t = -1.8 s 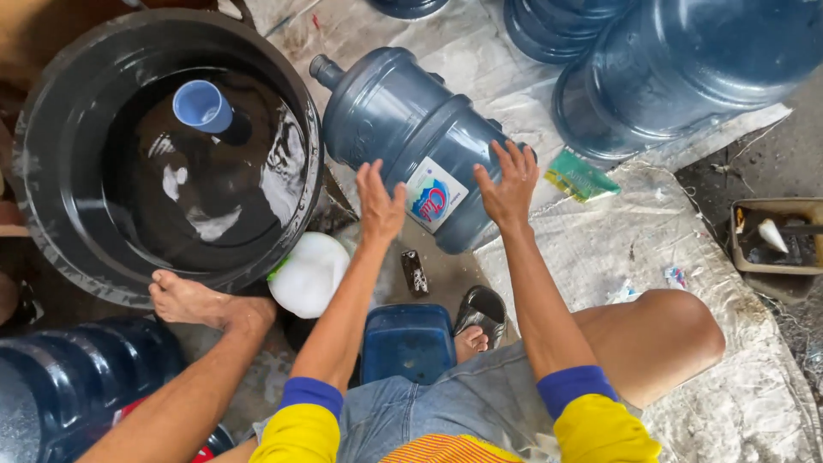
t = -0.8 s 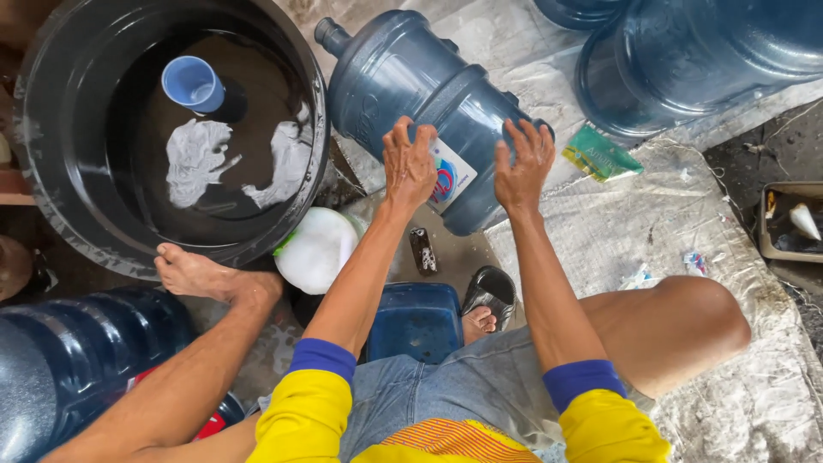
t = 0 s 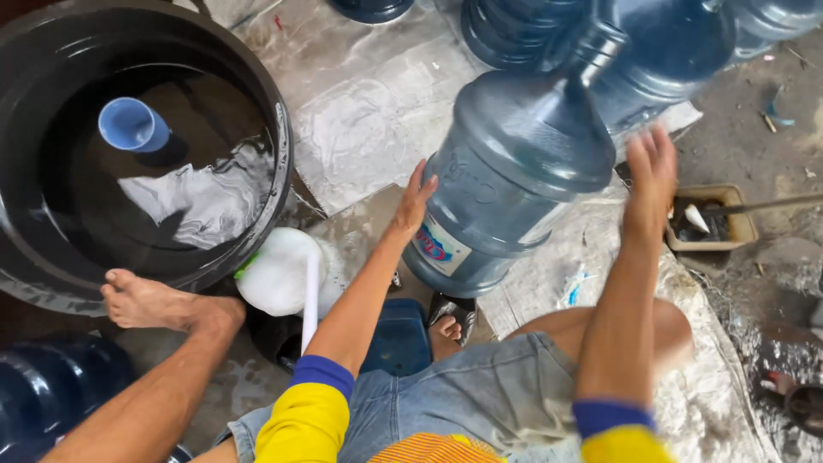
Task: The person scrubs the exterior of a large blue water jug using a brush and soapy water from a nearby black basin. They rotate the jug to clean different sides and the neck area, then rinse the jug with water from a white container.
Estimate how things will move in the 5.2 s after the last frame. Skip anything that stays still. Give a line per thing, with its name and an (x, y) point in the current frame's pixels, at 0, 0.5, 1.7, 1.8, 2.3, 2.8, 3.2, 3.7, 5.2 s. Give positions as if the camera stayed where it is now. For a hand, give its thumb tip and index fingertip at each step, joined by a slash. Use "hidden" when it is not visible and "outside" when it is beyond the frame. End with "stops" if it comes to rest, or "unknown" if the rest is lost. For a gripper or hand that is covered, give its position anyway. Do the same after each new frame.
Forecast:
large blue water jug with white label: (508, 180) (502, 211) (530, 170) (529, 169) (529, 167) (529, 164) (526, 163) (528, 163) (506, 143)
colorful Club label: (438, 246) (423, 271) (453, 232) (457, 233) (457, 232) (455, 232) (453, 232) (454, 231) (434, 233)
left hand: (434, 177)/(424, 160) (418, 212)/(412, 192) (435, 230)/(454, 222) (444, 222)/(454, 214) (447, 218)/(454, 210) (453, 209)/(452, 206) (452, 209)/(454, 204) (450, 210)/(451, 206) (429, 240)/(429, 243)
right hand: (634, 141)/(658, 124) (563, 153)/(589, 135) (677, 125)/(666, 129) (674, 125)/(660, 130) (671, 122)/(659, 126) (671, 118)/(662, 124) (669, 117)/(658, 120) (671, 118)/(673, 117) (630, 68)/(685, 87)

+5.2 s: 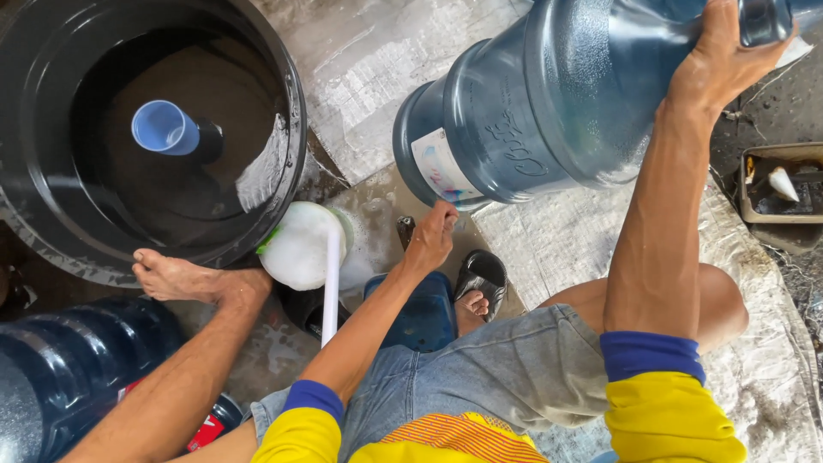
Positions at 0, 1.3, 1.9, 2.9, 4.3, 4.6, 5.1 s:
large blue water jug with white label: (547, 103) (554, 126) (533, 113) (496, 78) (486, 153) (480, 152) (439, 155)
colorful Club label: (460, 206) (360, 124) stops
left hand: (452, 217)/(453, 221) (308, 174)/(272, 156) (304, 181)/(285, 168) stops
right hand: outside/(796, 21) (744, 55)/(783, 42) (720, 21)/(760, 23) outside (654, 179)/(638, 183) (614, 202)/(608, 206) (578, 169)/(580, 182)

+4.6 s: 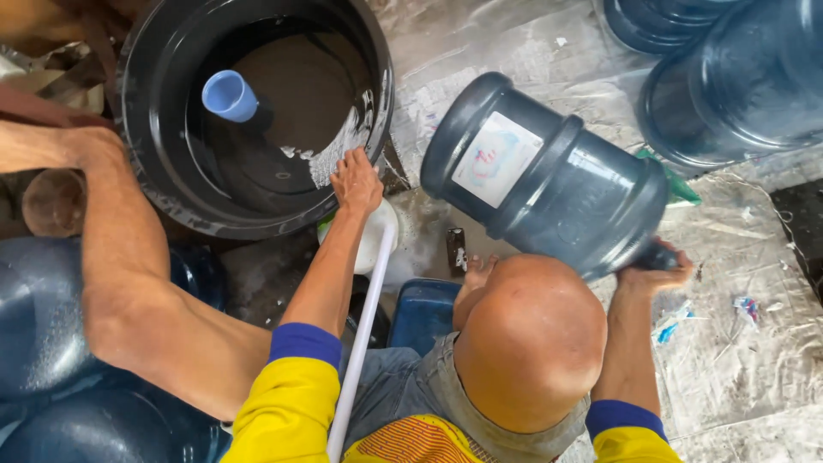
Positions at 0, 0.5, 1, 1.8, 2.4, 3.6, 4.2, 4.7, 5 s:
large blue water jug with white label: (547, 177) (503, 174) (492, 142) (480, 127) (485, 135) (488, 134) (488, 127) (485, 131) (496, 138)
small blue plastic cup: (229, 96) (229, 96) (229, 96) (207, 92) (278, 116) (288, 42) stops
small dark scrub brush: (455, 251) (455, 251) (455, 251) (455, 251) (455, 251) (455, 251) (432, 207) (394, 180) (370, 164)
left hand: (374, 171)/(363, 152) (376, 169)/(361, 152) (376, 171)/(358, 150) (213, 104)/(237, 141) (285, 150)/(263, 143) (358, 145)/(357, 150) (454, 209)/(425, 192) (321, 171)/(305, 161) (335, 182)/(333, 183)
right hand: (679, 253)/(672, 256) (645, 213)/(645, 228) (525, 114)/(527, 97) (474, 91)/(464, 78) (471, 92)/(461, 78) (476, 84)/(468, 72) (480, 73)/(468, 68) (453, 92)/(457, 76) (457, 97)/(463, 73)

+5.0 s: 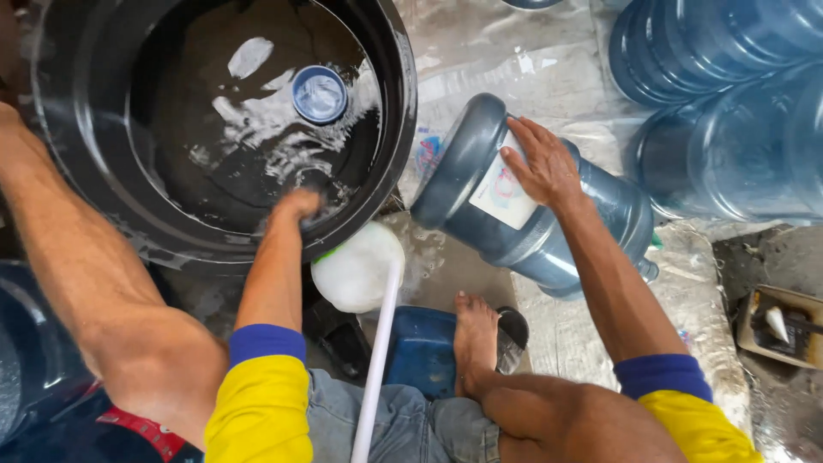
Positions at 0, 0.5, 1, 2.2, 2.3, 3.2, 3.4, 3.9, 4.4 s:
large blue water jug with white label: (538, 199) (555, 211) (575, 200) (562, 201) (559, 206) (570, 204) (575, 218) (570, 207) (559, 217)
small dark scrub brush: (377, 190) (334, 153) (505, 98) (473, 216) (468, 189) (477, 198) (497, 113) (492, 107) (499, 121)
left hand: (323, 200)/(316, 197) (334, 143)/(337, 128) (513, 115)/(510, 82) (489, 225)/(488, 193) (485, 204)/(473, 158) (484, 214)/(483, 173) (508, 133)/(503, 98) (512, 132)/(503, 82) (514, 148)/(508, 95)
right hand: (503, 149)/(509, 121) (547, 179)/(556, 163) (538, 151)/(547, 137) (530, 155)/(537, 140) (530, 158)/(538, 142) (535, 151)/(541, 139) (534, 171)/(543, 151) (530, 161)/(543, 140) (528, 173)/(538, 153)

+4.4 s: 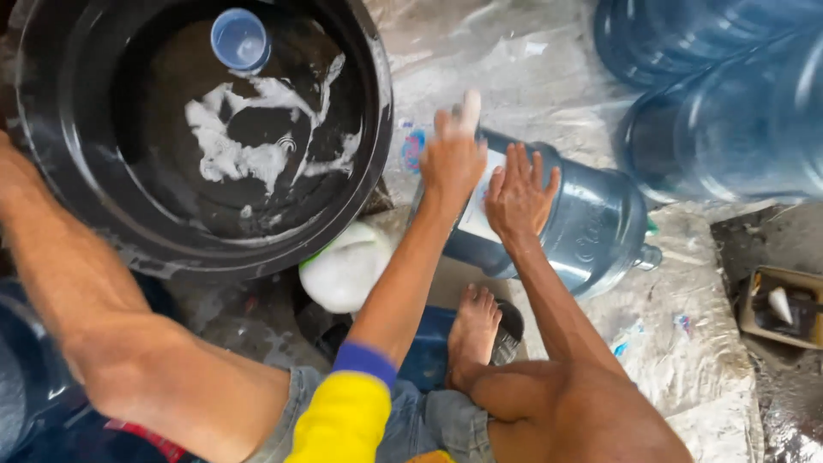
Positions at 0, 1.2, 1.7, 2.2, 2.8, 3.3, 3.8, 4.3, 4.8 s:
large blue water jug with white label: (534, 212) (539, 213) (537, 206) (534, 209) (538, 201) (523, 219) (521, 227) (536, 230) (534, 229)
small dark scrub brush: (468, 118) (538, 167) (497, 132) (512, 138) (441, 192) (462, 205) (450, 234) (442, 148) (464, 182)
left hand: (485, 145)/(474, 93) (551, 182)/(551, 149) (509, 155)/(505, 108) (525, 156)/(515, 110) (451, 205)/(443, 158) (471, 220)/(458, 178) (458, 248)/(450, 203) (461, 159)/(444, 129) (477, 202)/(462, 171)
right hand: (499, 169)/(510, 148) (565, 186)/(564, 165) (563, 186)/(565, 162) (564, 188)/(564, 165) (565, 173)/(564, 155) (553, 192)/(549, 171) (500, 168)/(508, 155) (484, 172)/(485, 163) (485, 171)/(487, 164)

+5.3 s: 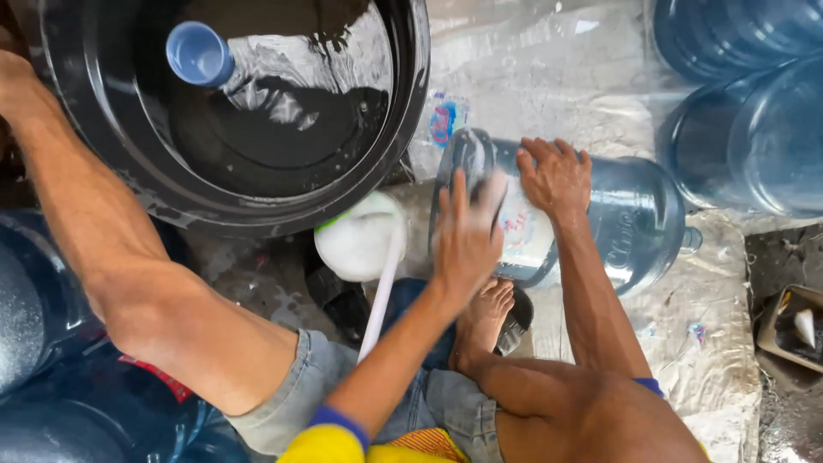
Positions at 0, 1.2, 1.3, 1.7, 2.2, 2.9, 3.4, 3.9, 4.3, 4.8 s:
large blue water jug with white label: (559, 216) (550, 214) (549, 217) (554, 214) (558, 214) (539, 207) (541, 206) (548, 206) (557, 208) (563, 209)
small dark scrub brush: (491, 203) (453, 149) (460, 119) (480, 119) (482, 107) (437, 207) (443, 196) (440, 192) (437, 226) (492, 207)
left hand: (496, 225)/(495, 182) (473, 166)/(459, 135) (474, 128)/(462, 103) (494, 138)/(487, 105) (497, 112)/(483, 100) (445, 211)/(447, 216) (452, 190)/(451, 186) (455, 196)/(446, 167) (454, 239)/(441, 209) (490, 213)/(499, 186)
right hand: (519, 150)/(523, 142) (519, 150)/(521, 143) (519, 149)/(523, 142) (519, 150)/(525, 142) (522, 150)/(525, 139) (525, 144)/(531, 138) (541, 145)/(550, 143) stops

